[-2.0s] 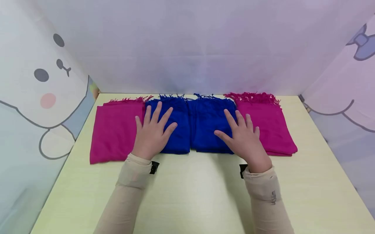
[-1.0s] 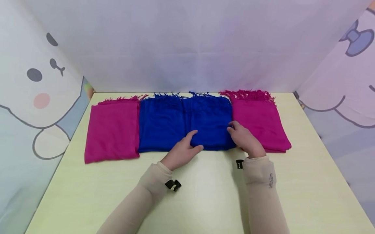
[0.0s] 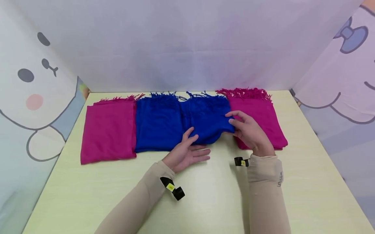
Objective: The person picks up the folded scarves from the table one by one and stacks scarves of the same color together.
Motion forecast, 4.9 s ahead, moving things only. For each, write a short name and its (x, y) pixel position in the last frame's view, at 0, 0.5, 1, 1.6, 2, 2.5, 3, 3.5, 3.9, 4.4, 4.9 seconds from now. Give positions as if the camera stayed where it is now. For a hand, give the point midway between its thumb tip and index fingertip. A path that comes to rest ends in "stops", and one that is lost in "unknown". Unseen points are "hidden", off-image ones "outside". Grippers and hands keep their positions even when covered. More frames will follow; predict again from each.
blue fringed scarf: (208, 120) (208, 124) (209, 124) (210, 125) (210, 125) (209, 127) (209, 127) (208, 128) (204, 134) stops
left hand: (194, 132) (196, 135) (196, 137) (197, 138) (197, 136) (196, 134) (196, 134) (195, 134) (176, 125) (144, 121) (141, 128)
right hand: (229, 118) (226, 131) (228, 131) (232, 134) (233, 132) (234, 134) (234, 135) (234, 133) (237, 119) (179, 133) (174, 133)

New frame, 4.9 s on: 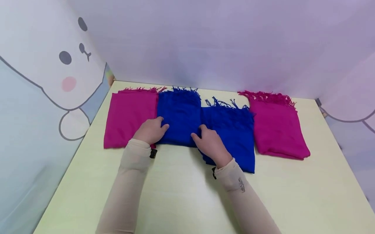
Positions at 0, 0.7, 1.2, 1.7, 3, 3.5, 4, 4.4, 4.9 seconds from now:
blue fringed scarf: (179, 118) (179, 117) (180, 115) (179, 113) (183, 110) (183, 113) (181, 120) (181, 119) (183, 117)
left hand: (165, 121) (164, 123) (170, 123) (158, 115) (169, 110) (171, 119) (174, 130) (171, 129) (169, 118)
right hand: (196, 130) (189, 128) (191, 126) (197, 118) (209, 111) (203, 118) (195, 131) (198, 130) (202, 122)

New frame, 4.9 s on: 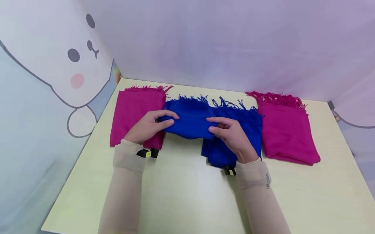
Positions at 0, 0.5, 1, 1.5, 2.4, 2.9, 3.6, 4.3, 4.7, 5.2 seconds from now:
blue fringed scarf: (189, 119) (199, 118) (211, 115) (228, 110) (247, 116) (242, 135) (240, 141) stops
left hand: (176, 120) (182, 114) (191, 109) (210, 105) (239, 112) (230, 148) (224, 161) (167, 115) (120, 118) (116, 130)
right hand: (209, 124) (222, 115) (240, 111) (260, 107) (279, 116) (263, 152) (254, 162) (204, 148) (168, 138) (158, 133)

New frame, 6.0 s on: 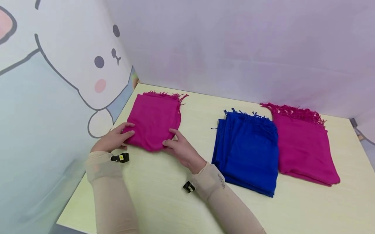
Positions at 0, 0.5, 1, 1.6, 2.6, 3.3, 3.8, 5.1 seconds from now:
magenta fringed scarf: (154, 122) (153, 121) (154, 117) (161, 117) (179, 122) (177, 128) (177, 131) (177, 131)
left hand: (133, 129) (130, 126) (130, 118) (138, 120) (159, 127) (155, 138) (152, 129) (302, 166)
right hand: (165, 136) (163, 138) (164, 134) (174, 124) (191, 132) (187, 145) (194, 155) (338, 175)

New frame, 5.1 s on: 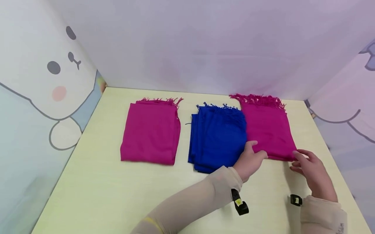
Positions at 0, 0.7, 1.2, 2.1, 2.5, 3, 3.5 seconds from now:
magenta fringed scarf: (268, 130) (268, 129) (269, 129) (275, 130) (285, 135) (295, 137) (284, 127)
left hand: (266, 149) (265, 144) (264, 146) (269, 141) (272, 133) (268, 132) (254, 121)
right hand: (296, 152) (292, 145) (293, 142) (306, 146) (318, 143) (324, 146) (314, 136)

